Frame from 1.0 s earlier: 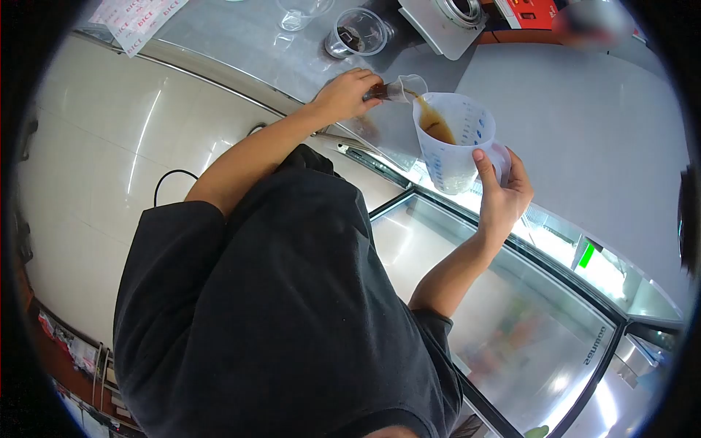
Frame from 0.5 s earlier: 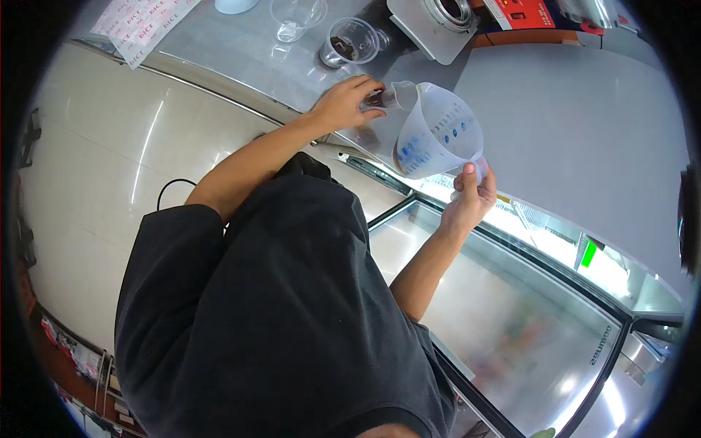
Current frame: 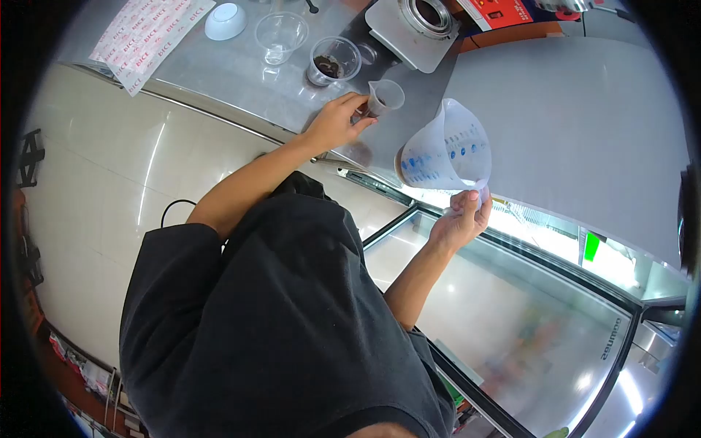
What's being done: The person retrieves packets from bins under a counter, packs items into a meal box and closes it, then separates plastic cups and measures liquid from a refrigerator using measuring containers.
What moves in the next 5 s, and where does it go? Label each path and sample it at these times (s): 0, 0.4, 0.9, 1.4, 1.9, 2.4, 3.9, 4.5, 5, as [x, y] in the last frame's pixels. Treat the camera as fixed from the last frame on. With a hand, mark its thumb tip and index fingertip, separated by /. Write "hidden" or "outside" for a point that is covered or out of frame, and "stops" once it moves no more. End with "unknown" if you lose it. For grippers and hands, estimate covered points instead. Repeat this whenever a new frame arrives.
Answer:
large translucent measuring jug: [445, 150] [444, 147] [446, 152] [445, 155] [440, 173] [552, 280] hidden hidden hidden
small clear measuring cylinder: [380, 101] [364, 75] [367, 66] [368, 65] [373, 73] [369, 101] [386, 71] [379, 56] [367, 67]
left hand: [375, 119]/[371, 100] [381, 89]/[377, 87] [378, 67]/[386, 76] [377, 66]/[385, 74] [380, 98]/[370, 87] [376, 122]/[374, 106] [404, 88]/[401, 82] [373, 51]/[385, 52] [389, 92]/[381, 84]
right hand: [473, 187]/[479, 179] [469, 187]/[476, 180] [469, 191]/[476, 184] [467, 193]/[471, 187] [443, 212]/[453, 210] [542, 316]/[540, 314] [550, 271]/[551, 276] [467, 227]/[473, 232] [509, 195]/[520, 213]

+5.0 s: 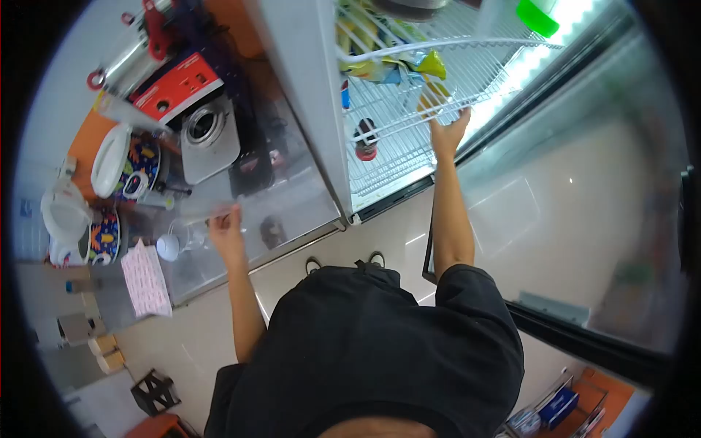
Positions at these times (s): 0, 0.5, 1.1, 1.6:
small clear measuring cylinder: [208, 216] [255, 210] [250, 221] [144, 177]
clear plastic cup of yellow liquid: [436, 101] [430, 107] [449, 157] [350, 244]
left hand: [234, 205]/[230, 205] [269, 216]/[254, 211] [259, 221]/[247, 218] [158, 174]/[151, 175]
right hand: [427, 108]/[463, 101] [421, 101]/[433, 94] [440, 151]/[471, 144] [346, 246]/[382, 222]

